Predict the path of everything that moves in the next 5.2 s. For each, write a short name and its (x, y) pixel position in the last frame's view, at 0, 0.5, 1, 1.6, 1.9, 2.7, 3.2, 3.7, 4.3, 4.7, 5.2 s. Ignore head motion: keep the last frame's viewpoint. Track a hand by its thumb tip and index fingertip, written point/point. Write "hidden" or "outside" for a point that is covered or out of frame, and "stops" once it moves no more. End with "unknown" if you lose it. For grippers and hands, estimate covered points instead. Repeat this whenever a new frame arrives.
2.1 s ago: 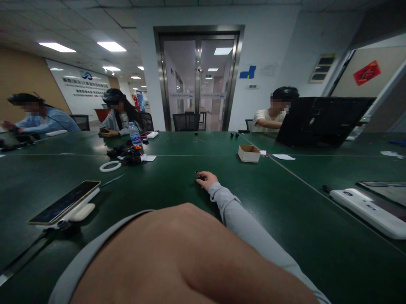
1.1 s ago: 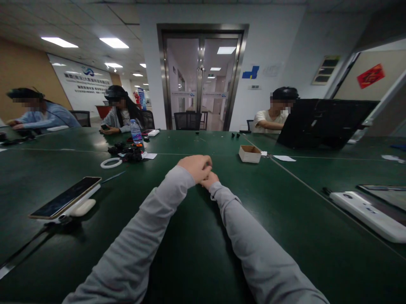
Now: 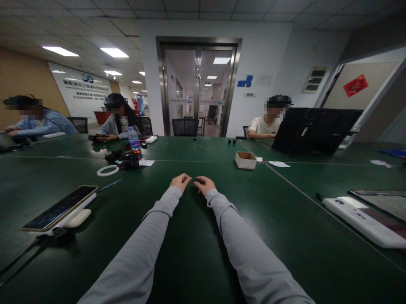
small black device: (199, 180) (193, 178) (194, 177) (194, 174) (194, 174) (194, 174) (193, 174) (193, 175) (192, 178) stops
left hand: (191, 178)/(189, 180) (187, 173)/(187, 174) (190, 173)/(188, 173) (191, 171)/(188, 172) (193, 174)/(191, 172) (191, 171)/(189, 179) (191, 171)/(189, 178) (191, 174)/(191, 173) (189, 176)/(191, 175) stops
right hand: (195, 182)/(195, 179) (194, 181)/(191, 177) (192, 180)/(193, 173) (193, 176)/(194, 172) (196, 170)/(195, 172) (193, 176)/(193, 172) (193, 176)/(192, 172) (194, 174)/(194, 173) (194, 177)/(193, 176) (193, 179)/(193, 177) (192, 180)/(194, 179)

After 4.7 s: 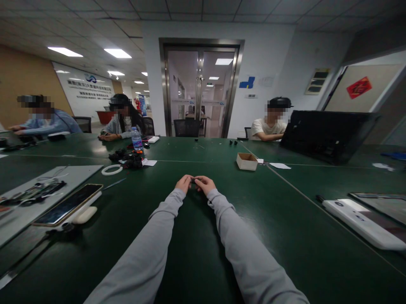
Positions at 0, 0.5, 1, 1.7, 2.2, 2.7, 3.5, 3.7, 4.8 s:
left hand: (190, 179)/(193, 178) (189, 181)/(193, 178) (189, 178)/(192, 177) (191, 175)/(191, 177) (190, 177)/(192, 176) (190, 177)/(192, 176) (191, 175)/(190, 185) (190, 175)/(189, 186) (190, 178)/(192, 177)

